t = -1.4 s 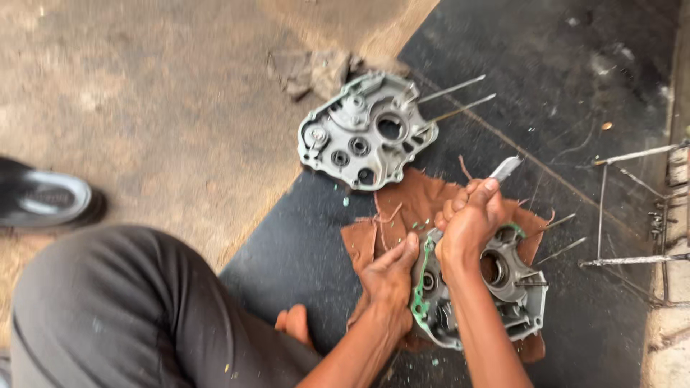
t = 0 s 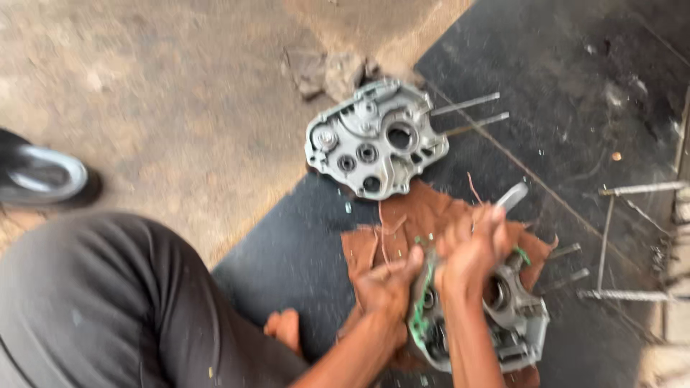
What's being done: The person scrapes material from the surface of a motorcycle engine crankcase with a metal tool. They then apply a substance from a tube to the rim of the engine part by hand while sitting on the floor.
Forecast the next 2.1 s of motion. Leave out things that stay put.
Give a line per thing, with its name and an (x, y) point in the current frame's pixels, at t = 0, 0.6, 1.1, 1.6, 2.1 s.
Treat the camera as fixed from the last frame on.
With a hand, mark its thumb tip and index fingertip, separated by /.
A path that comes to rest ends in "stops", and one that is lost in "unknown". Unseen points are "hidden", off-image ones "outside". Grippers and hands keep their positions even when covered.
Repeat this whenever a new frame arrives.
flat metal scraper: (505, 203) (504, 204) (502, 205) (494, 204) (486, 219)
right hand: (499, 202)/(472, 217) (498, 215)/(470, 228) (490, 223)/(463, 239) (489, 218)/(462, 236) (482, 220)/(456, 235)

